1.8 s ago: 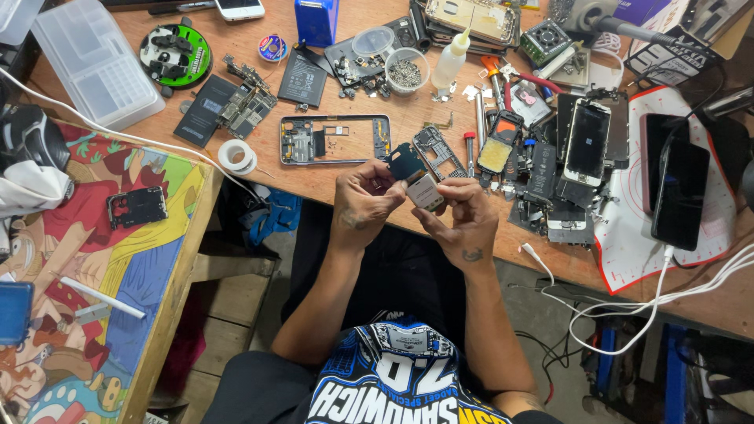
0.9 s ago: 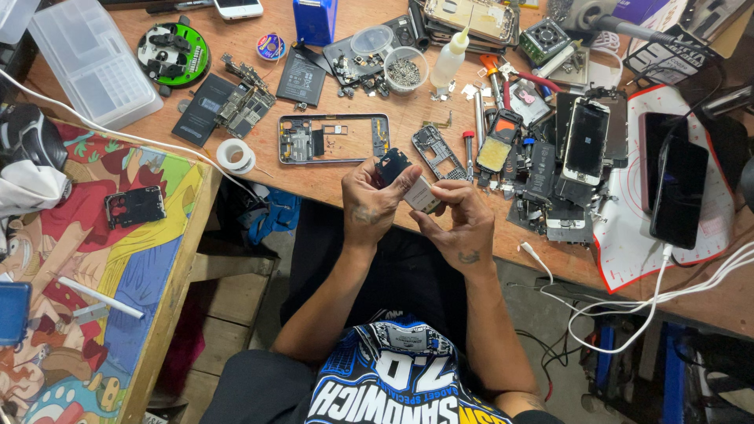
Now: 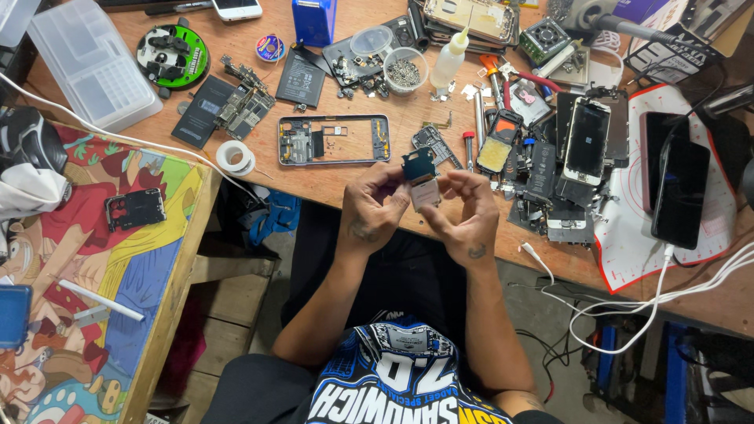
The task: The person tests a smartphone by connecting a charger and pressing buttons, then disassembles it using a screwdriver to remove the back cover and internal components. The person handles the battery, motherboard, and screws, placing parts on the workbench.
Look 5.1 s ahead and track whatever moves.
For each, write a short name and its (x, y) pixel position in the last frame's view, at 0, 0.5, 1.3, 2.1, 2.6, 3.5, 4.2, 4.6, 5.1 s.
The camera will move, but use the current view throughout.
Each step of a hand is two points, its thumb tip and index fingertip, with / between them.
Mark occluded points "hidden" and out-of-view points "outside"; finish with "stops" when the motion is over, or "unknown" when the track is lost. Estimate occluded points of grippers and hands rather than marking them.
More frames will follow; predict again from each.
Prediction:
squeeze bottle with yellow nozzle: (449, 62) (449, 62) (449, 62) (449, 62) (449, 62) (449, 62) (443, 61) (481, 131) (482, 208)
left hand: (409, 186)/(414, 171) (412, 180)/(414, 157) (416, 203)/(413, 174) (409, 204)/(408, 179) (417, 192)/(412, 170) (419, 177)/(419, 180) (405, 177)/(407, 163) stops
right hand: (424, 208)/(450, 175) (434, 181)/(456, 151) (451, 183)/(455, 163) (437, 201)/(449, 170) (438, 198)/(454, 172) (438, 186)/(446, 175) (432, 73)/(459, 40) (473, 141)/(488, 115) (466, 219)/(472, 187)

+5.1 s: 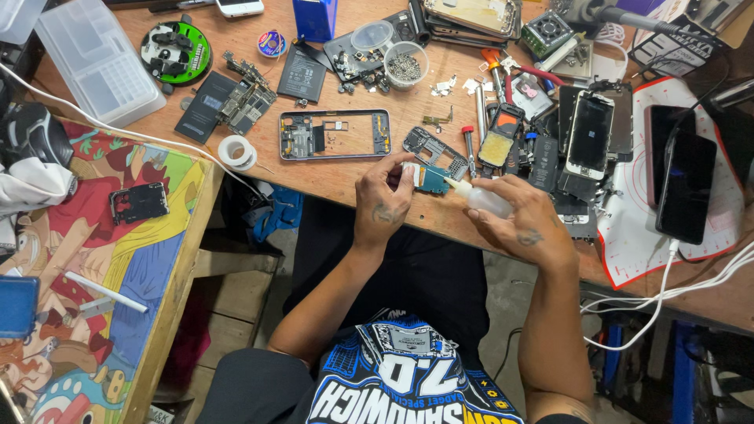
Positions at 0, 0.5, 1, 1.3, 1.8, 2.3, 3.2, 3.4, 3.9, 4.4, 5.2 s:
squeeze bottle with yellow nozzle: (485, 201) (486, 204) (484, 210) (493, 170) (475, 84) stops
left hand: (413, 166)/(417, 156) (414, 167)/(416, 156) (412, 166)/(415, 155) (412, 168)/(414, 153) (422, 190)/(415, 152) (418, 185)/(413, 149) (417, 202)/(412, 172) (416, 205)/(411, 176) (418, 205)/(411, 177) (416, 203)/(410, 177) (418, 205)/(419, 170)
right hand: (470, 214)/(476, 181) (471, 218)/(475, 184) (471, 225)/(475, 192) (481, 180)/(499, 150) (462, 90)/(487, 68) (452, 91)/(477, 72) (432, 210)/(435, 183) (424, 223)/(428, 197) (410, 217)/(423, 180) (411, 223)/(423, 187) (424, 212)/(433, 176)

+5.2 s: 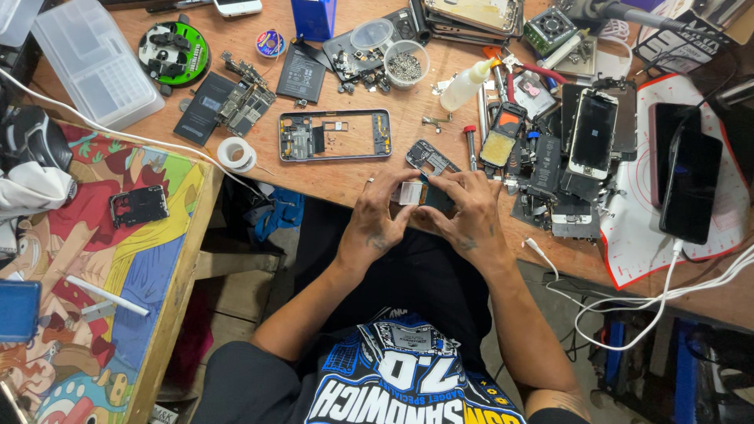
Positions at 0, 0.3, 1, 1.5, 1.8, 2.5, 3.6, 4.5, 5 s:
left hand: (416, 207)/(416, 172) (420, 189)/(412, 177) (414, 184)/(414, 184) (415, 184)/(414, 183) (415, 184)/(415, 184) (416, 185)/(413, 185) (412, 191)/(410, 177) (412, 191)/(408, 184) (412, 188)/(409, 185)

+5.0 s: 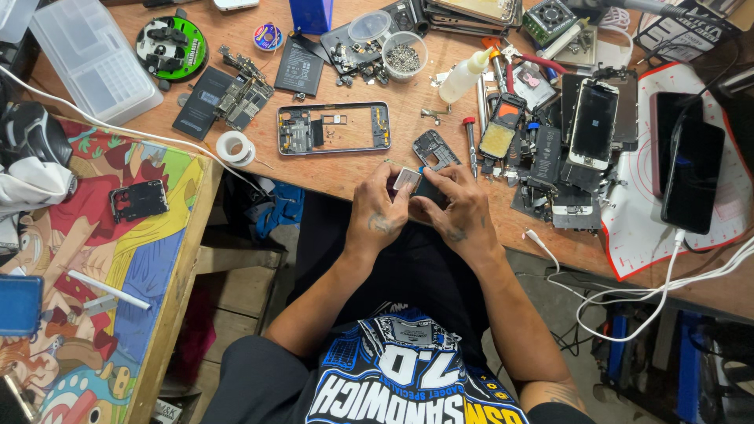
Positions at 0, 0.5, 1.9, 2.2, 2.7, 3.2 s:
teal phone motherboard with silver shield: (417, 184) (416, 181) (415, 175) (414, 173) stops
left hand: (410, 182)/(407, 179) (409, 173)/(403, 170) (416, 166)/(408, 174) (412, 164)/(406, 163) (402, 162)/(400, 153) (401, 162)/(400, 153)
right hand: (419, 202)/(427, 169) (418, 199)/(424, 166) (421, 189)/(424, 157) (418, 189)/(425, 155) (420, 186)/(436, 149) (420, 185)/(435, 149)

